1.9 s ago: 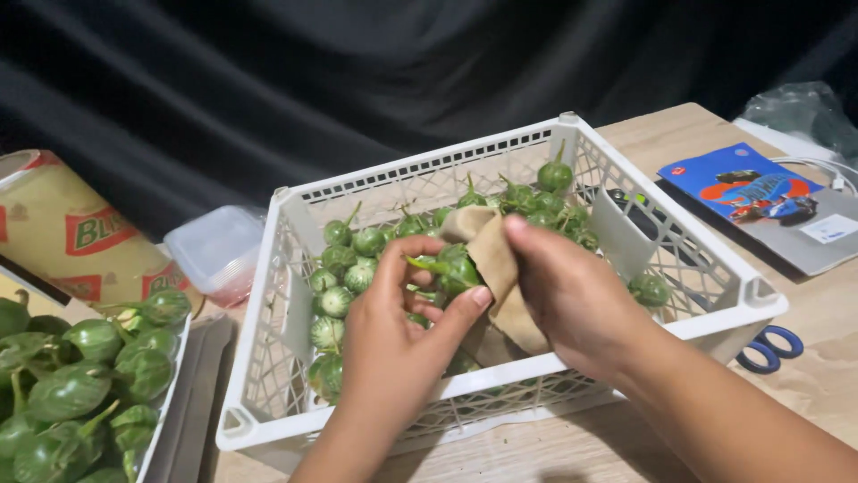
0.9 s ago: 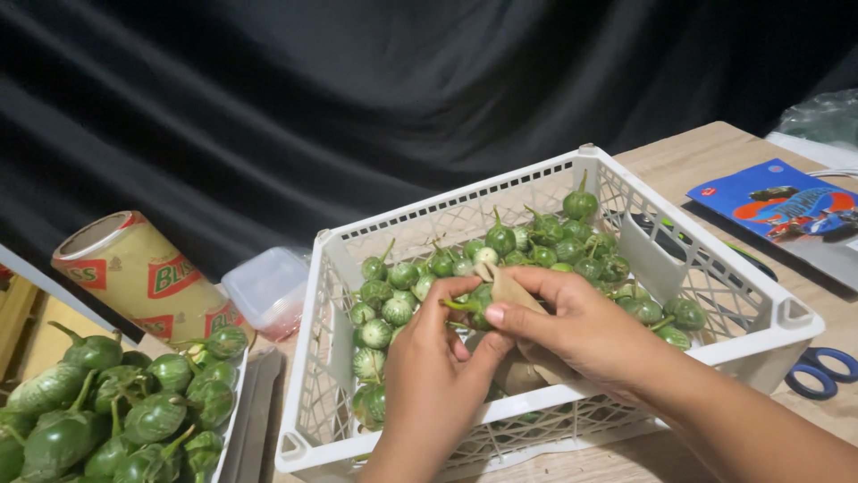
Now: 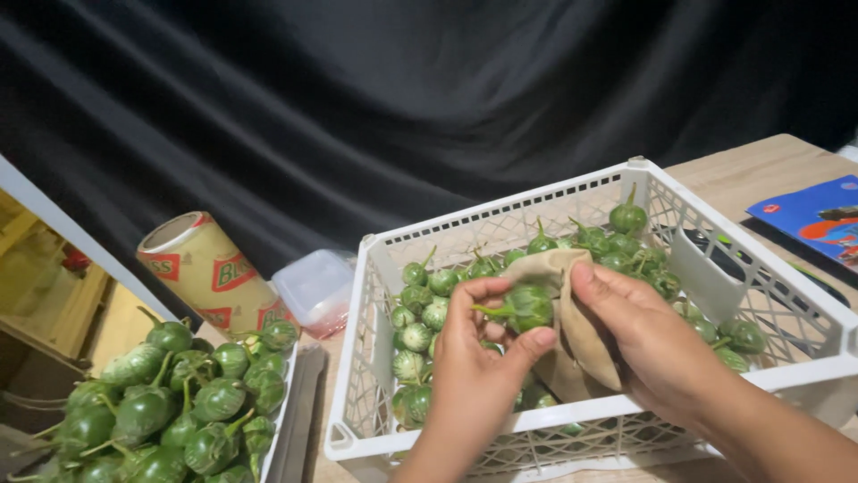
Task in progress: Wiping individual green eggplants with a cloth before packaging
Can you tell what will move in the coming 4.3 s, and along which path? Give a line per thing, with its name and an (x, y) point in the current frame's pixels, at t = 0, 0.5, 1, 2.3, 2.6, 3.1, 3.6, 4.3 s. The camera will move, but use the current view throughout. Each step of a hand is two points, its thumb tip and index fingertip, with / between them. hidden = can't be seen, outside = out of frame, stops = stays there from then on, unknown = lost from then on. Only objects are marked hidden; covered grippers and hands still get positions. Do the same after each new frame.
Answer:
beige cloth: (576, 329) (572, 346) (572, 349) (571, 344) stops
left hand: (553, 335)/(510, 292) (551, 343)/(513, 304) (540, 334)/(510, 301) (549, 345)/(504, 313) (545, 346)/(507, 313) (546, 348)/(520, 306) (545, 350)/(513, 303) (541, 337)/(510, 304)
right hand: (567, 274)/(521, 279) (546, 310)/(522, 289) (553, 304)/(529, 286) (546, 310)/(515, 297) (552, 309)/(527, 296) (552, 307)/(529, 292) (555, 308)/(533, 294) (547, 316)/(532, 296)

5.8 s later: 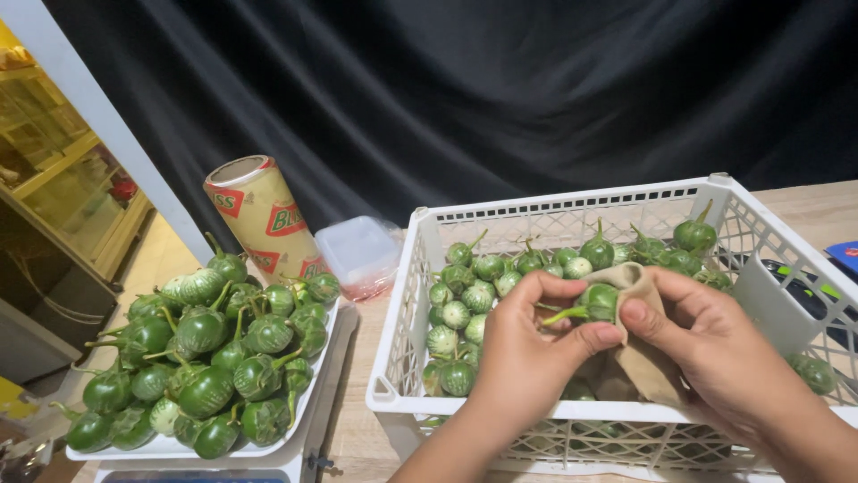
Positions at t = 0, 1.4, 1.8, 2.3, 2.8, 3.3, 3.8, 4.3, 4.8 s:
beige cloth: (643, 342) (637, 320) (631, 321) (646, 342) (642, 335) (645, 343) stops
round green eggplant with stem: (599, 303) (590, 328) (586, 323) (606, 313) (603, 294) (604, 302) (600, 309) (599, 305) (604, 312)
left hand: (622, 333)/(586, 298) (608, 343)/(602, 315) (603, 339)/(605, 307) (622, 339)/(599, 294) (608, 319)/(585, 284) (607, 330)/(591, 283) (605, 336)/(600, 294) (613, 330)/(597, 284) (615, 336)/(607, 287)
right hand: (625, 305)/(612, 301) (601, 327)/(592, 302) (601, 318)/(591, 305) (628, 299)/(597, 291) (630, 307)/(633, 285) (627, 310)/(611, 277) (618, 320)/(615, 286) (625, 313)/(626, 288) (626, 314)/(625, 291)

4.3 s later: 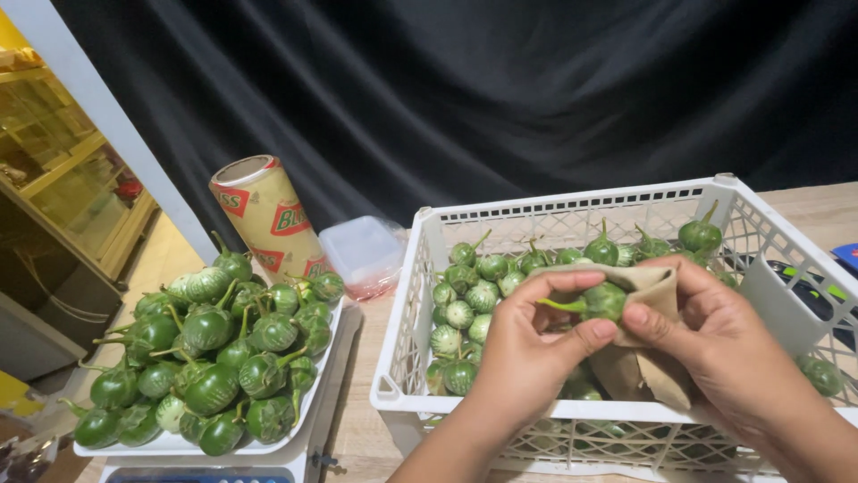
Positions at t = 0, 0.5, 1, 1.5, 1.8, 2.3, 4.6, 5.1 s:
round green eggplant with stem: (603, 303) (608, 310) (616, 291) (611, 306) (609, 303) (609, 304) hidden hidden
left hand: (617, 328)/(601, 283) (619, 335)/(611, 285) (609, 317)/(587, 283) (591, 301)/(600, 298) (606, 316)/(592, 291) (587, 296)/(568, 273) outside unknown
right hand: (630, 311)/(630, 287) (630, 313)/(629, 289) (637, 309)/(619, 280) (641, 310)/(654, 305) (632, 317)/(623, 283) (638, 308)/(631, 288) unknown

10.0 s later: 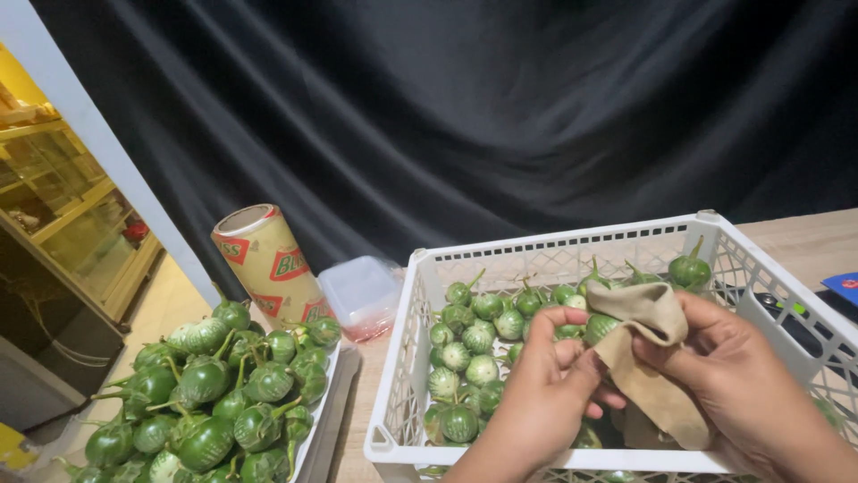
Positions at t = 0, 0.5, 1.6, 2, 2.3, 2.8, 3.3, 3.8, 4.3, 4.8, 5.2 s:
beige cloth: (650, 362) (650, 360) (659, 344) (661, 341) (657, 353) (654, 354) (655, 355) (659, 352) stops
left hand: (601, 356)/(587, 325) (598, 342)/(600, 313) (603, 335)/(569, 289) (609, 341)/(585, 305) (613, 355)/(598, 311) (607, 340)/(587, 303) (608, 337)/(588, 312) (619, 346)/(584, 317) (612, 341)/(589, 309) (621, 352)/(589, 320) (620, 352)/(591, 316)
right hand: (633, 343)/(628, 319) (634, 339)/(621, 304) (660, 304)/(626, 316) (676, 304)/(633, 303) (631, 329)/(608, 326) (627, 344)/(600, 301) (629, 346)/(620, 306) (632, 334)/(612, 307) (635, 330)/(626, 296) (636, 328)/(614, 300) (638, 328)/(619, 294)

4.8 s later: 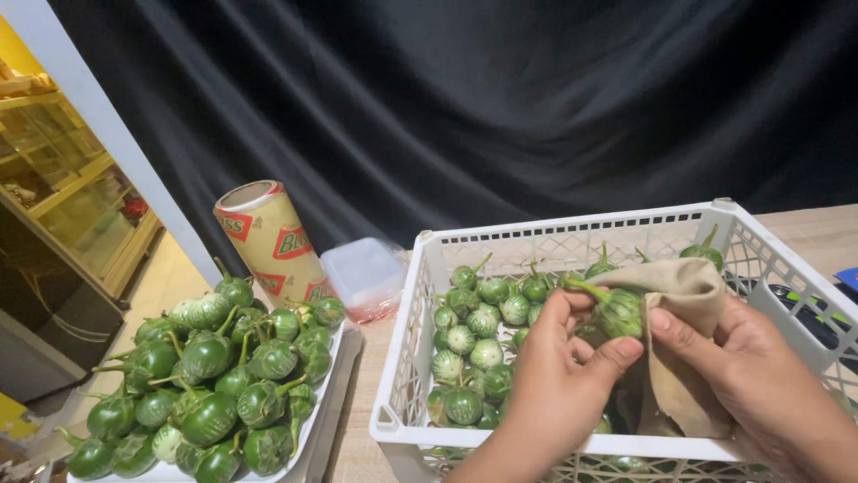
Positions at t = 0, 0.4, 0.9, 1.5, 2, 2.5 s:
beige cloth: (681, 346) (678, 347) (686, 343) (686, 304) (674, 292) (679, 290)
right hand: (652, 319)/(629, 290) (654, 319)/(635, 284) (661, 313)/(648, 292) (655, 325)/(665, 292) (644, 303)/(605, 278) (656, 306)/(608, 305)

